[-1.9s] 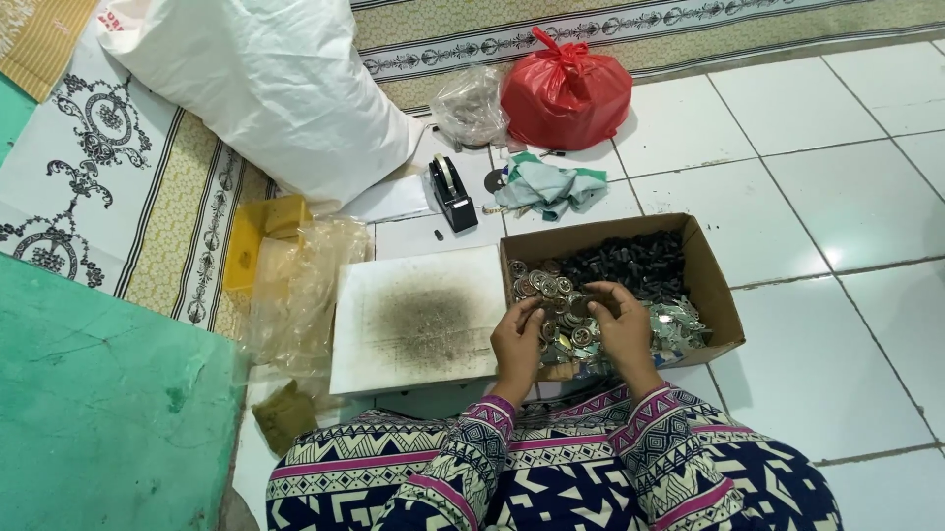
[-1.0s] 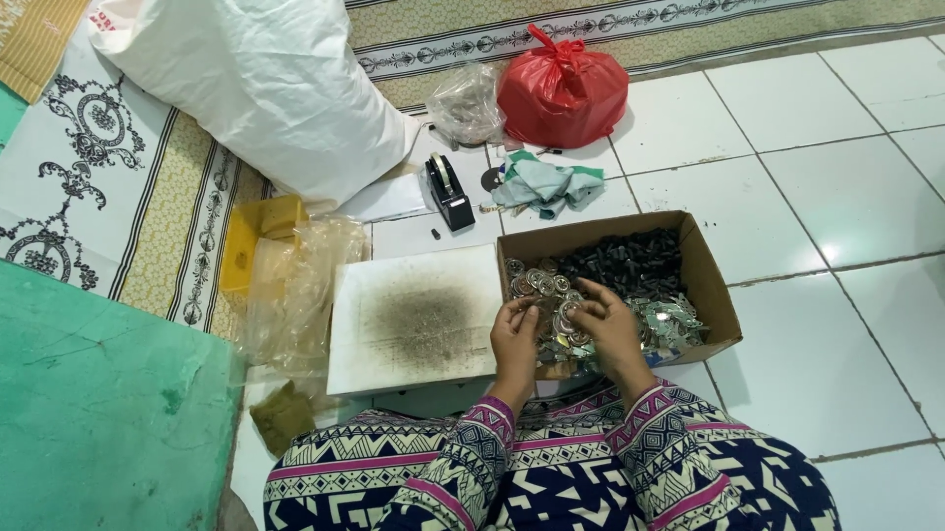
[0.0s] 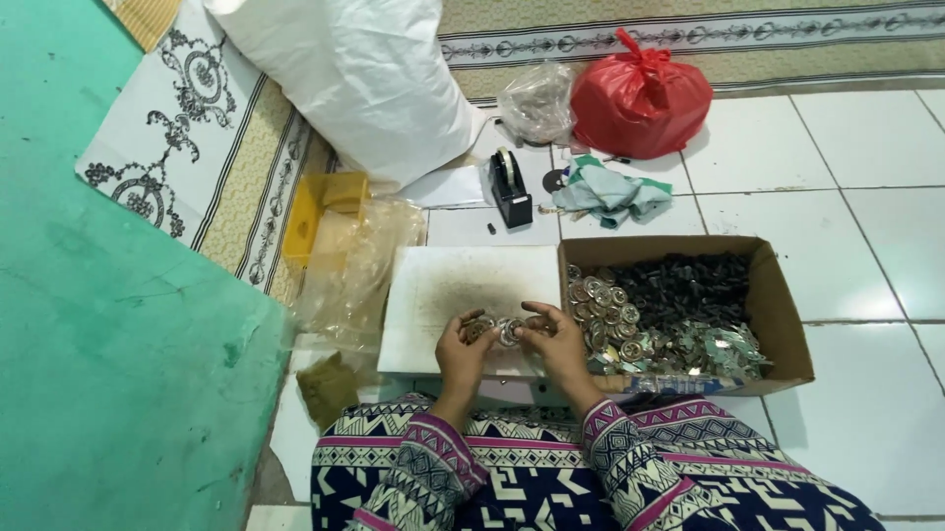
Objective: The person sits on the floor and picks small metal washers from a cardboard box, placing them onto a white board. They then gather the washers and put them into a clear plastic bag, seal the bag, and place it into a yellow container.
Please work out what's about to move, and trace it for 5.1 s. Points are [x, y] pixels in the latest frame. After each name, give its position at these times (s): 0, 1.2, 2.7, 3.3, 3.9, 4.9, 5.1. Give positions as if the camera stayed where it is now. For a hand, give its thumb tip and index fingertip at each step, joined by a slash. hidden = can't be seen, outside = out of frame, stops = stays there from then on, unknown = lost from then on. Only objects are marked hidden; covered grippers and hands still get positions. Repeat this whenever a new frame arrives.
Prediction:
bunch of round metal washers: hidden hidden [618, 341] [599, 332] [598, 329] [476, 312] [474, 315]
left hand: [499, 331]/[479, 313] [557, 342]/[563, 329] [606, 343]/[607, 342] [594, 338]/[572, 322] [584, 333]/[566, 321] [474, 315]/[457, 302] [454, 311]/[443, 300]
right hand: [517, 333]/[528, 303] [586, 328]/[587, 306] [610, 346]/[607, 333] [597, 336]/[601, 319] [603, 330]/[607, 320] [486, 313]/[495, 305] [489, 318]/[494, 300]

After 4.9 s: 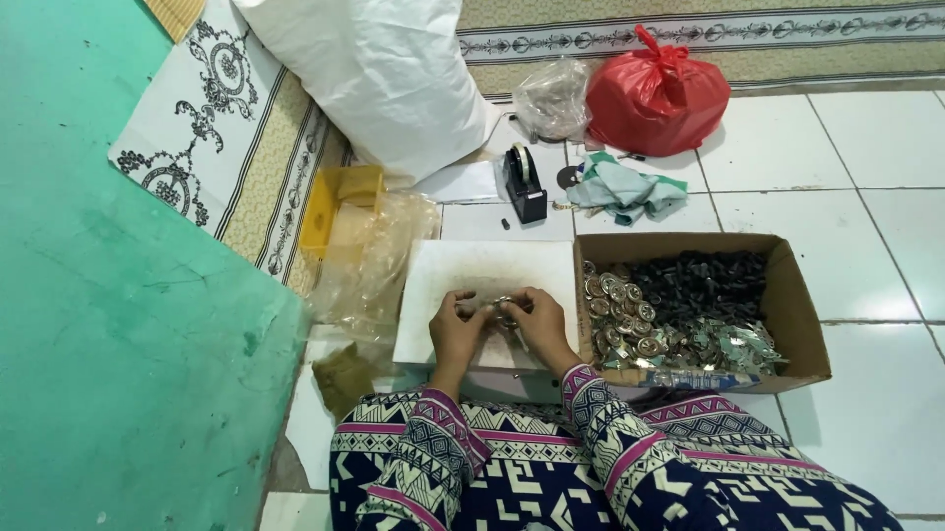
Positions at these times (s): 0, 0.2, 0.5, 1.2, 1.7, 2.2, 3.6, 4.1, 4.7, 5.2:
bunch of round metal washers: hidden hidden hidden hidden hidden [615, 325] [598, 324] [511, 318] [487, 305] [490, 301]
left hand: [488, 308]/[471, 296] [468, 304]/[458, 293] [481, 309]/[478, 286] [599, 347]/[607, 337] [605, 343]/[609, 342] [605, 326]/[616, 309] [590, 320]/[581, 316] [505, 320]/[498, 317] [464, 299]/[458, 285] [528, 318]/[535, 303]
right hand: [500, 307]/[508, 300] [503, 312]/[507, 294] [537, 316]/[535, 297] [607, 350]/[607, 330] [606, 349]/[607, 340] [617, 336]/[620, 321] [609, 333]/[613, 314] [516, 326]/[523, 312] [498, 317]/[502, 290] [570, 306]/[572, 285]

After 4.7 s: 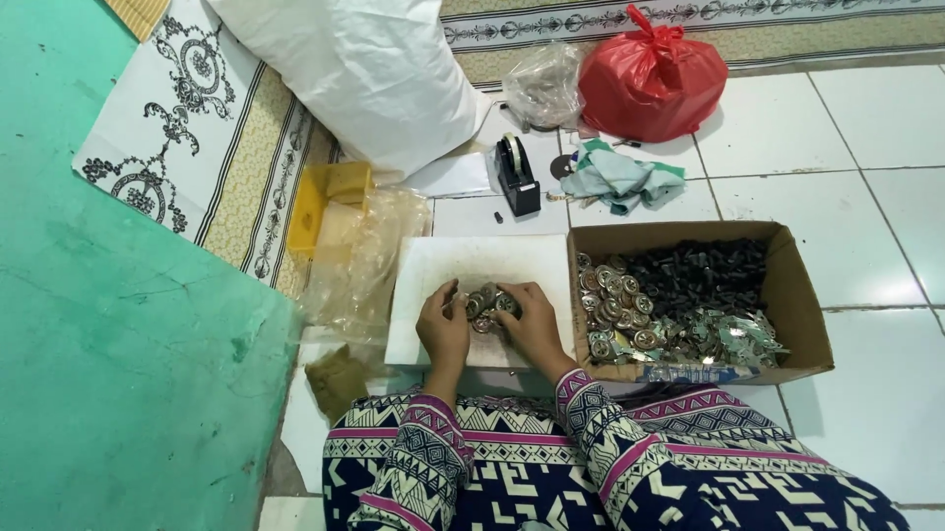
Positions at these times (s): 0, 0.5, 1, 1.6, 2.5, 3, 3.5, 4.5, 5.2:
bunch of round metal washers: hidden hidden hidden hidden [631, 317] [636, 314] [623, 308] [477, 299] [484, 301]
left hand: [459, 297]/[453, 283] [524, 316]/[532, 300] [609, 320]/[610, 307] [610, 317]/[614, 310] [624, 316]/[620, 309] [633, 322]/[617, 308] [619, 319]/[606, 310] [473, 297]/[457, 281] [562, 330]/[566, 324]
right hand: [494, 315]/[499, 287] [568, 302]/[570, 281] [620, 333]/[618, 308] [619, 323]/[613, 315] [642, 315]/[643, 306] [642, 319]/[648, 302] [630, 318]/[634, 299] [484, 312]/[490, 284] [631, 314]/[635, 295]

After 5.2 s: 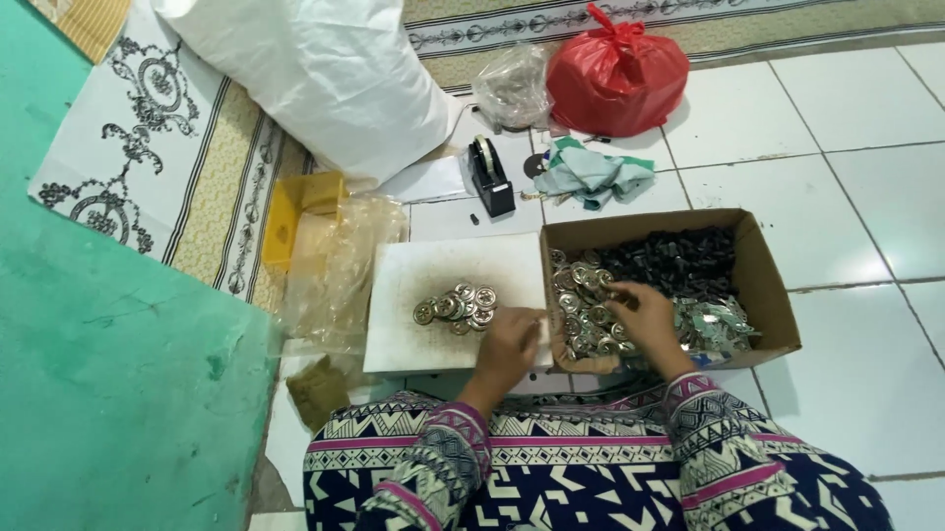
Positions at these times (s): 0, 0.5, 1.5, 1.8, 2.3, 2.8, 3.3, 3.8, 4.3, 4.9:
bunch of round metal washers: hidden hidden hidden hidden [605, 331] [584, 312] [567, 324] [551, 329] [516, 333] [467, 302]
left hand: [538, 327]/[542, 321] [584, 338]/[585, 321] [590, 337]/[588, 325] [588, 334]/[590, 330] [594, 338]/[598, 327] [584, 309]/[566, 297] [566, 333]/[550, 320] [546, 330]/[532, 321] [519, 334]/[502, 323] [467, 303]/[450, 289]
right hand: [606, 307]/[609, 288] [605, 344]/[596, 328] [603, 338]/[591, 314] [603, 338]/[595, 321] [609, 337]/[603, 328] [591, 327]/[591, 312] [572, 335]/[576, 317] [564, 339]/[559, 316] [530, 335]/[533, 330] [477, 308]/[476, 287]

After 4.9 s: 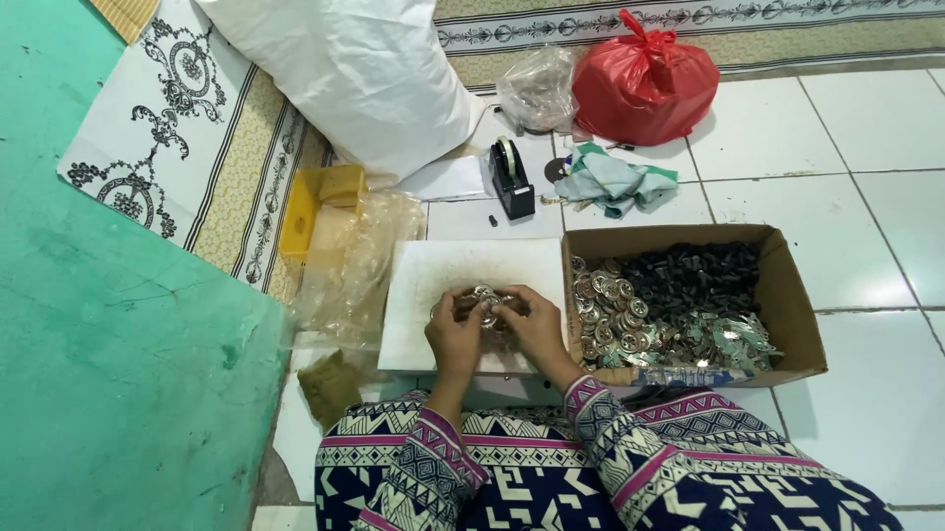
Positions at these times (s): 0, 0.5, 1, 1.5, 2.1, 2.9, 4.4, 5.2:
bunch of round metal washers: hidden hidden hidden hidden [625, 338] [609, 317] [491, 308] hidden
left hand: [486, 305]/[469, 290] [495, 304]/[491, 290] [609, 349]/[621, 341] [603, 342]/[607, 335] [603, 340]/[606, 332] [605, 324]/[588, 298] [478, 318]/[475, 301] [618, 358]/[611, 353]
right hand: [495, 311]/[495, 289] [552, 310]/[547, 289] [640, 339]/[636, 324] [629, 353]/[628, 340] [627, 350]/[628, 347] [614, 326]/[620, 312] [588, 308]/[587, 286] [636, 347]/[629, 319]

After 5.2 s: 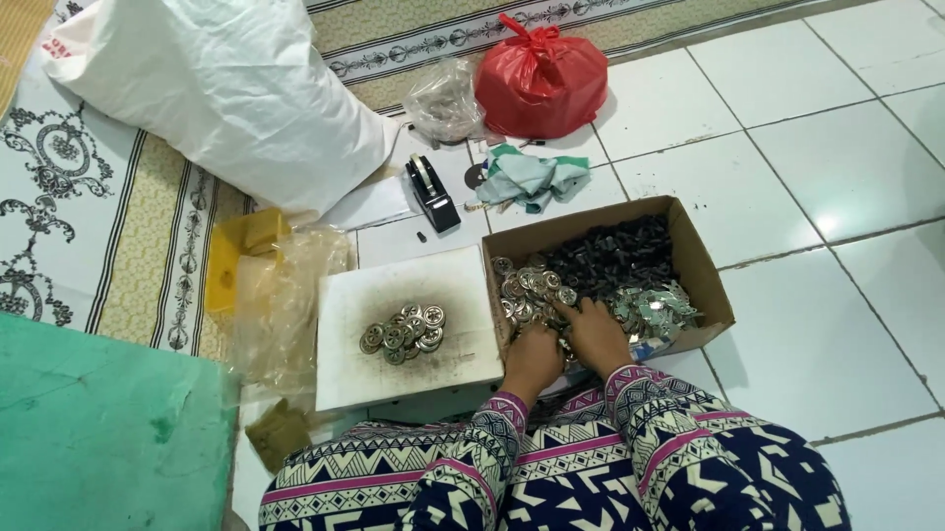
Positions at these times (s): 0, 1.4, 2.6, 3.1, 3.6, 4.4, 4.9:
bunch of round metal washers: hidden [558, 314] [538, 316] [478, 322] [407, 322] [417, 325] hidden
left hand: [557, 346]/[551, 343] [558, 321]/[551, 305] [550, 316]/[532, 308] [470, 333]/[467, 314] [398, 329]/[390, 310] [386, 329]/[381, 312] [537, 337]/[547, 324]
right hand: [571, 332]/[561, 307] [561, 315]/[563, 297] [554, 321]/[557, 300] [487, 327]/[492, 305] [421, 326]/[420, 310] [455, 319]/[453, 303] [574, 314]/[575, 297]

